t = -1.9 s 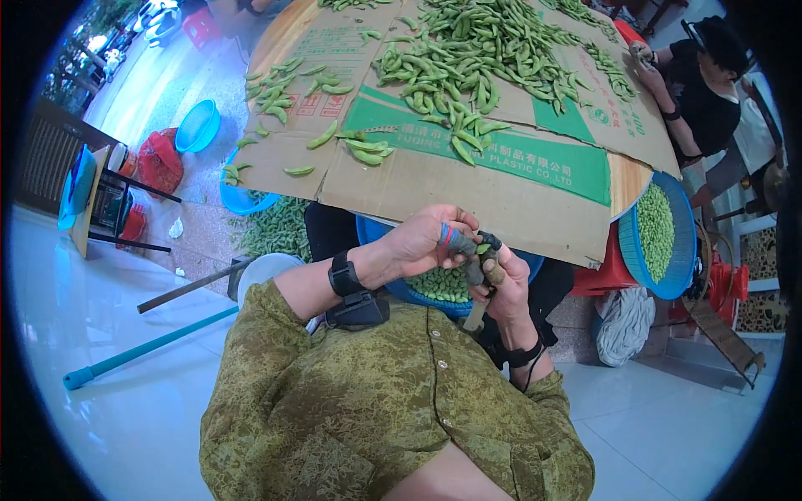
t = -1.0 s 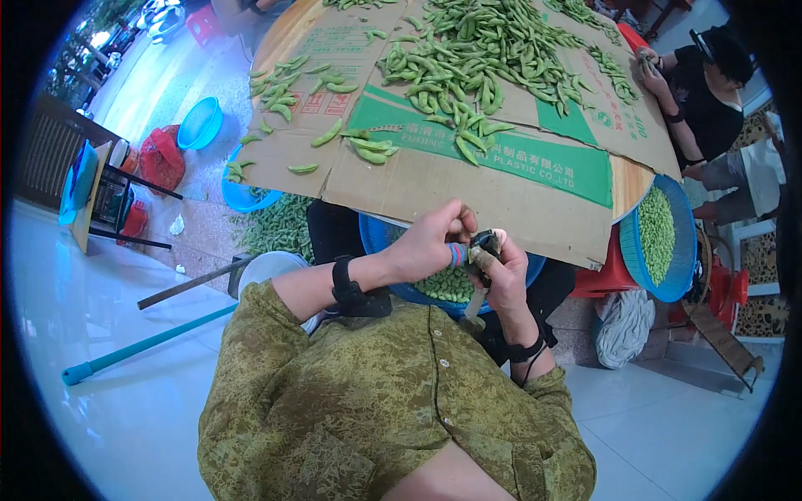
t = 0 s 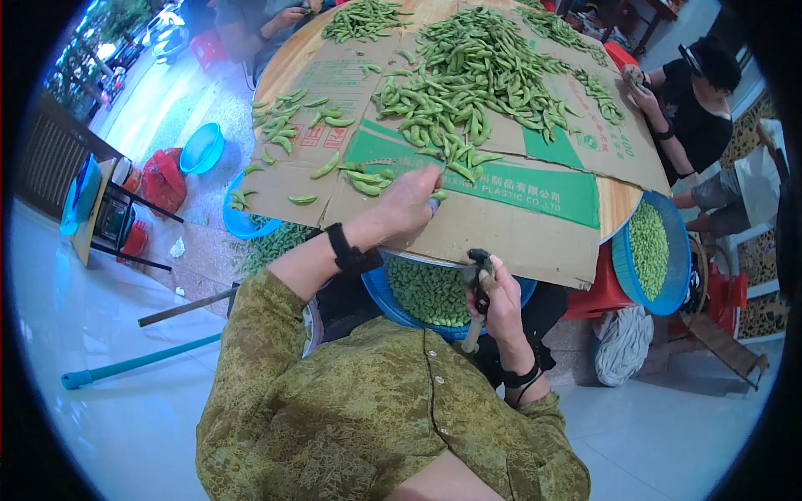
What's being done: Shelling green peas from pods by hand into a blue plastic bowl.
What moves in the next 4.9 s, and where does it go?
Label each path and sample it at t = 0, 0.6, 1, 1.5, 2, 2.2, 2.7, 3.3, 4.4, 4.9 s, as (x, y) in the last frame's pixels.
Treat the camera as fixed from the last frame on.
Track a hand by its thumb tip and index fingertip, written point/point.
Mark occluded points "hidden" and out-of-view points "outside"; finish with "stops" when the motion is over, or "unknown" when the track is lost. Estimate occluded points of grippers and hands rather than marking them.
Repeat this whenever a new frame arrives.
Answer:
green pea pod: (439, 195) (466, 241) (466, 248) (463, 252) (464, 249) (463, 245) (467, 254) (462, 259) (473, 263) hidden
bunch of empty pea pods: (368, 182) (368, 182) (368, 182) (368, 182) (368, 182) (368, 182) (368, 182) (368, 182) (368, 182) (334, 158)
left hand: (435, 198)/(435, 183) (451, 249)/(455, 239) (453, 252)/(453, 238) (456, 234)/(461, 231) (436, 258)/(459, 240) (452, 251)/(462, 238) (451, 268)/(461, 255) (449, 268)/(449, 253) (461, 281)/(474, 262) (322, 167)/(327, 156)
right hand: (482, 274)/(472, 258) (473, 261)/(458, 253) (473, 265)/(461, 255) (477, 267)/(466, 245) (476, 261)/(465, 250) (476, 263)/(465, 250) (473, 263)/(483, 249) (479, 275)/(485, 262) (473, 280)/(485, 265) (470, 288)/(475, 276)

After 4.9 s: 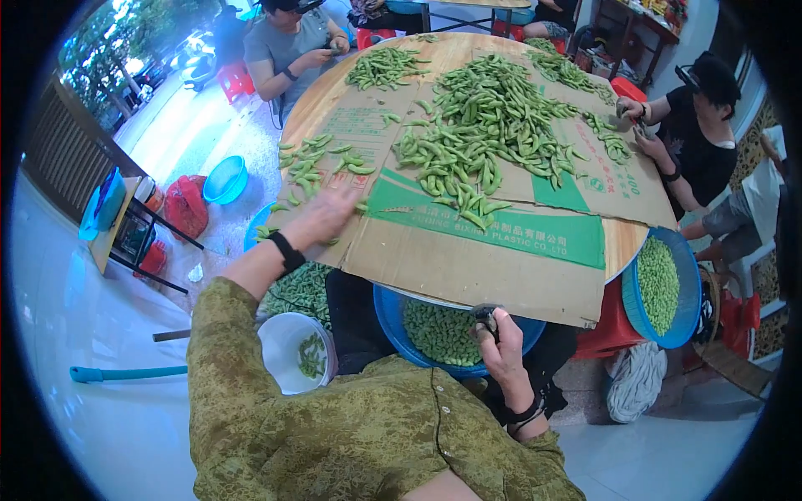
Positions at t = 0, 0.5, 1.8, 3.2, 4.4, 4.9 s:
small knife with pale handle: hidden hidden (474, 350) (476, 360) (485, 368) (502, 363)
green pea pod: hidden hidden (479, 292) (474, 290) (482, 312) (491, 305)
left hand: (344, 212)/(350, 202) (421, 177)/(423, 171) (464, 289)/(468, 286) (462, 284)/(466, 283) (468, 313)/(478, 306) (477, 326)/(489, 309)
right hand: (480, 328)/(484, 316) (472, 326)/(467, 322) (476, 308)/(473, 284) (479, 304)/(472, 303) (484, 326)/(474, 315) (511, 312)/(501, 292)

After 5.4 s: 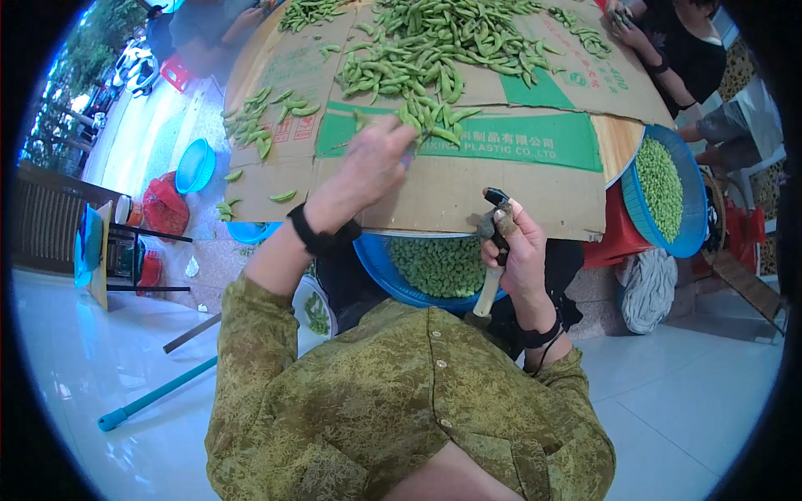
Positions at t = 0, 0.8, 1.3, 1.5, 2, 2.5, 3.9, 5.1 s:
small knife with pale handle: (493, 278) (481, 277) (477, 277) (483, 271) hidden hidden (474, 286) hidden
green pea pod: hidden (475, 200) (467, 211) (468, 217) (465, 231) (398, 194) (324, 160) (324, 160)
left hand: (403, 146)/(412, 131) (461, 208)/(467, 204) (456, 211)/(462, 208) (456, 212)/(463, 213) (456, 226)/(463, 228) (390, 202)/(396, 188) (446, 218)/(450, 216) (437, 233)/(455, 219)
right hand: (500, 214)/(489, 194) (482, 218)/(470, 195) (473, 228)/(469, 198) (477, 235)/(476, 204) (472, 237)/(474, 221) (472, 247)/(474, 233) (470, 230)/(458, 205) (464, 227)/(470, 205)

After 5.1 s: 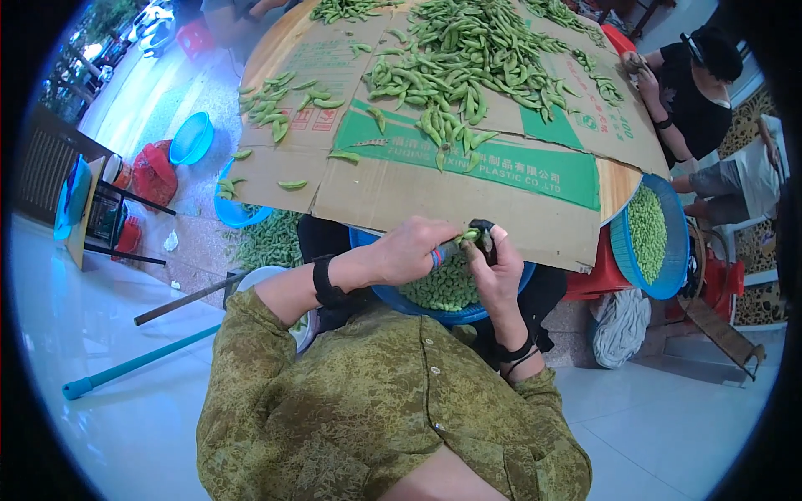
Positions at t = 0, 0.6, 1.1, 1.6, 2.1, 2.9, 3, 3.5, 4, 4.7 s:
green pea pod: (345, 157) (345, 157) (345, 157) (345, 157) (345, 157) (345, 157) (345, 157) (345, 157) (365, 150) hidden
green pea pod: (469, 235) (466, 255) (454, 247) (352, 189) stops
green pea pod: hidden hidden hidden hidden (465, 180) (473, 226) (472, 234) (461, 236) hidden hidden
left hand: (443, 247)/(462, 235) (453, 258)/(457, 264) (446, 259)/(449, 263) (389, 147)/(404, 137) (449, 185)/(455, 181) (461, 221)/(466, 221) (460, 221)/(464, 224) (451, 227)/(455, 228) (357, 155)/(365, 143) (345, 120)/(343, 115)
right hand: (468, 244)/(477, 224) (464, 264)/(466, 241) (465, 254)/(465, 242) (455, 252)/(460, 241) (487, 227)/(480, 201) (472, 246)/(473, 216) (473, 247)/(475, 217) (468, 243)/(474, 228) (470, 231)/(474, 229) (466, 238)/(472, 228)

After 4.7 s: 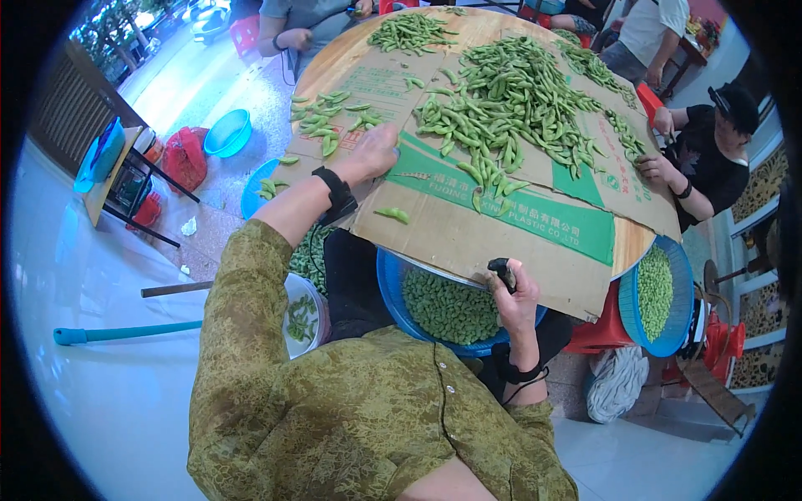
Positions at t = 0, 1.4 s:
left hand: (393, 148)/(391, 143) (488, 255)/(495, 250)
right hand: (489, 277)/(496, 268) (521, 268)/(513, 254)

